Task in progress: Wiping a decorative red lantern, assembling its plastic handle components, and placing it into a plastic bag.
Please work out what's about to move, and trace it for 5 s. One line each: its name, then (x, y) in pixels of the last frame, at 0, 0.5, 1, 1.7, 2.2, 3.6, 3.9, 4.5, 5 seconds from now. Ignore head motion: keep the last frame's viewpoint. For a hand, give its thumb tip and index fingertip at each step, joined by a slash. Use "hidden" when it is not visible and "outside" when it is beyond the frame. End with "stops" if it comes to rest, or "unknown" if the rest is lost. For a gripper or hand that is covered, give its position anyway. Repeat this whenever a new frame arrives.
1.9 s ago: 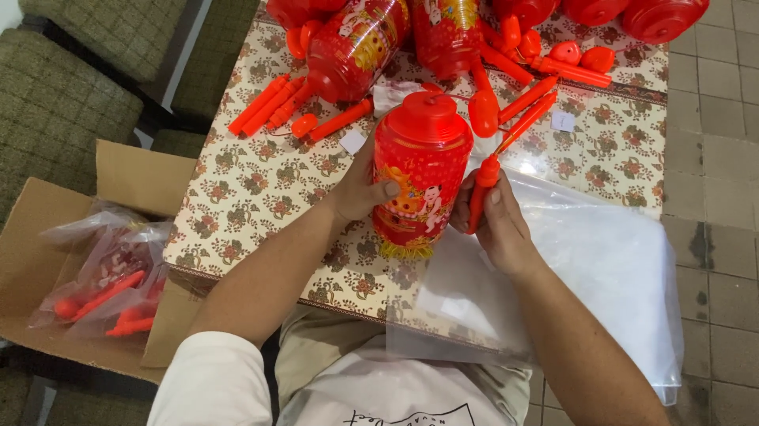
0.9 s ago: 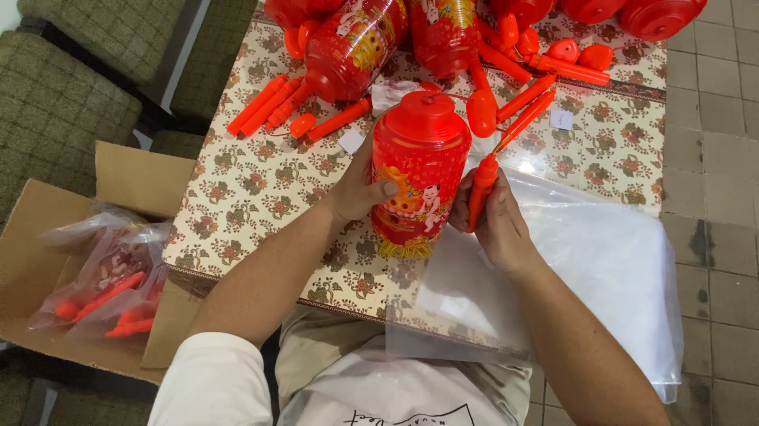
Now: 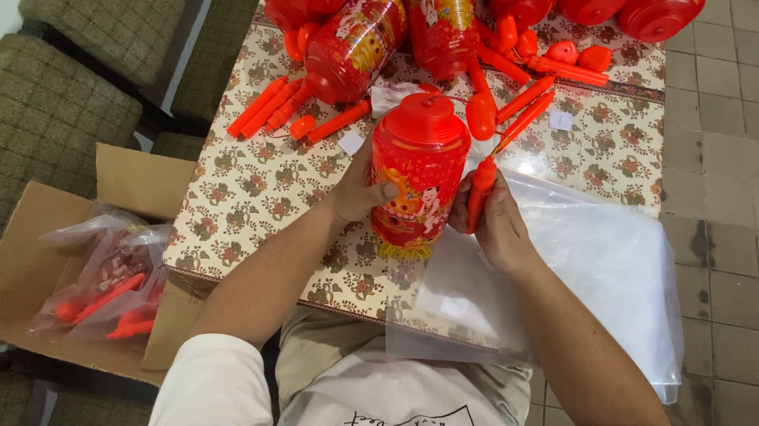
red decorated lantern: (417, 176) (360, 185) (312, 187) (268, 195) stops
red plastic handle tube: (480, 195) (494, 181) (461, 189) (458, 217) (456, 207) (466, 197) (465, 196) (466, 197) (457, 213)
left hand: (402, 190)/(402, 107) (365, 228)/(376, 119) (319, 225)/(329, 144) (456, 230)/(455, 207) (448, 213)/(445, 205) (440, 201)/(432, 198) (442, 201)/(432, 198) (439, 200)/(431, 199) (437, 220)/(423, 215)
right hand: (507, 191)/(460, 191) (510, 175)/(474, 180) (473, 189)/(454, 183) (467, 208)/(451, 216) (466, 188)/(455, 208) (456, 199)/(455, 185) (454, 202)/(456, 190) (449, 206)/(456, 183) (445, 222)/(445, 205)

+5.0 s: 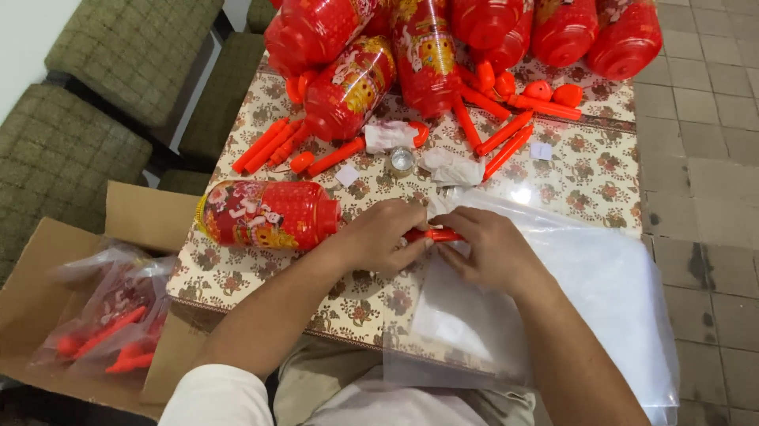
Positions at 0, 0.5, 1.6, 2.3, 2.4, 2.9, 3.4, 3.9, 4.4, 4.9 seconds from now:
red plastic handle tube: (446, 235) (440, 229) (446, 226) (450, 223) (451, 225) (450, 218) (462, 218) (450, 205) (449, 202) (456, 206)
left hand: (428, 242)/(415, 238) (427, 235)/(416, 233) (430, 231)/(419, 228) (427, 227)/(417, 227) (429, 231)/(419, 227) (425, 229)/(433, 200) (433, 233)/(437, 209) (437, 232)/(438, 207) (440, 230)/(441, 204) (440, 237)/(445, 207)
right hand: (436, 245)/(435, 228) (436, 235)/(434, 222) (442, 234)/(436, 214) (442, 230)/(439, 214) (445, 232)/(441, 216) (441, 226)/(440, 209) (451, 222)/(460, 199) (459, 212)/(468, 186) (461, 207)/(466, 178) (470, 205)/(480, 186)

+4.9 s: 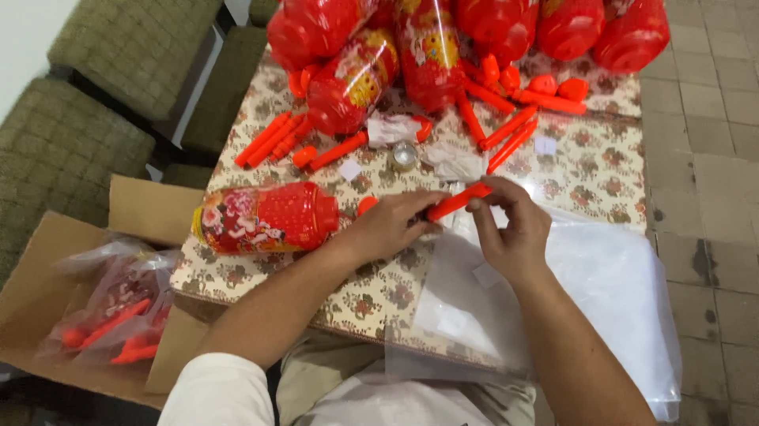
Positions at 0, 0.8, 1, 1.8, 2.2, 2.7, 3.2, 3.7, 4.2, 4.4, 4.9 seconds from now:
red plastic handle tube: (460, 200) (475, 186) (472, 189) (472, 204) (469, 206) (469, 206) (470, 207) (471, 206) (465, 195) (454, 204) (450, 205)
pair of blue batteries: hidden (403, 242) (397, 245) (419, 205) hidden hidden hidden (419, 182) stops
left hand: (443, 231)/(449, 201) (393, 241)/(404, 231) (387, 261)/(404, 235) (413, 211)/(420, 200) (408, 189)/(421, 178) (404, 189)/(423, 181) (397, 190)/(417, 183) (423, 223)/(422, 212) (422, 200)/(428, 183) (421, 204)/(429, 189) (428, 214)/(428, 196)
right hand: (474, 200)/(484, 180) (507, 191)/(503, 184) (490, 203)/(488, 187) (483, 222)/(478, 195) (481, 221)/(474, 198) (480, 223)/(472, 200) (480, 221)/(473, 199) (468, 218)/(475, 201) (465, 204)/(461, 183) (458, 208)/(451, 193) (457, 209)/(450, 196)

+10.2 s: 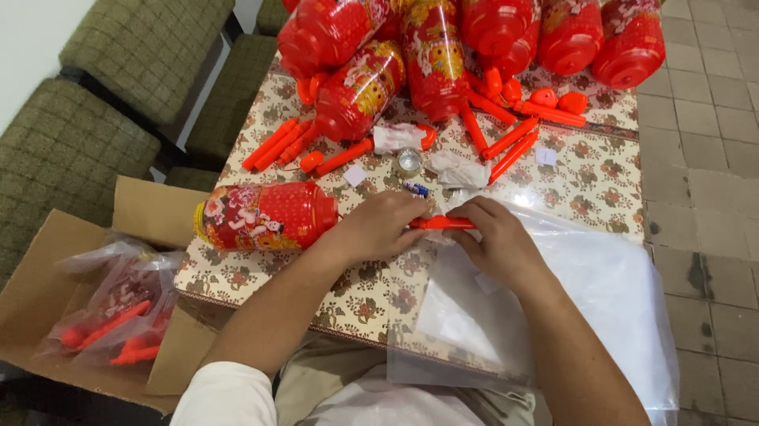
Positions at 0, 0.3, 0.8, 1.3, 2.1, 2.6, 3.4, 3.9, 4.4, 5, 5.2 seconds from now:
red plastic handle tube: (449, 222) (449, 222) (445, 230) (453, 208) (446, 166) (440, 164) (446, 208) (435, 208) stops
crumpled white tissue: (440, 233) (440, 233) (440, 233) (440, 233) (440, 221) (453, 207) (471, 185) (454, 206) stops
left hand: (421, 232)/(422, 226) (419, 233)/(422, 226) (418, 243)/(422, 236) (420, 215)/(421, 207) (414, 192)/(410, 183) (415, 193)/(409, 181) (434, 218)/(429, 212) (431, 215)/(428, 215) (435, 220)/(430, 220) (431, 215)/(421, 217) (432, 215)/(422, 217)
right hand: (449, 231)/(448, 217) (449, 230)/(448, 217) (445, 236)/(444, 225) (451, 214)/(455, 200) (439, 227)/(451, 220) (457, 208)/(456, 204) (458, 203)/(466, 204) (449, 217)/(450, 204) stops

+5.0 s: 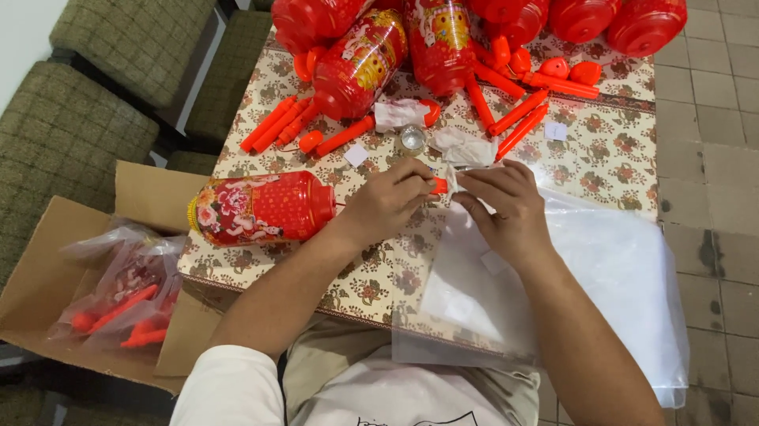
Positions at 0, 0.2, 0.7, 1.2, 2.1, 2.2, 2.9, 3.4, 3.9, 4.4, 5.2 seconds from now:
red plastic handle tube: (442, 186) (441, 186) (442, 187) (443, 189) (450, 170) (453, 170) (455, 177) (463, 181) (466, 183) (459, 153) (477, 171)
crumpled white tissue: (458, 182) (455, 182) (461, 185) (459, 188) (499, 161) (510, 159) (507, 145) (495, 156) (502, 162) (530, 149) (495, 180)
left hand: (435, 193)/(425, 196) (436, 194)/(425, 196) (436, 195)/(428, 201) (436, 197)/(426, 203) (433, 181)/(435, 167) (431, 181)/(437, 168) (441, 193)/(445, 174) (443, 204)/(449, 182) (445, 204)/(449, 184) (437, 188)/(444, 171) (445, 203)/(463, 175)
right hand: (455, 194)/(457, 178) (453, 194)/(455, 180) (457, 192)/(457, 177) (449, 198)/(455, 181) (483, 169)/(487, 153) (490, 167)/(496, 151) (500, 162)/(500, 162) (495, 170)/(506, 155) (506, 168)/(506, 163) (533, 161)/(539, 162) (477, 182)/(484, 173)

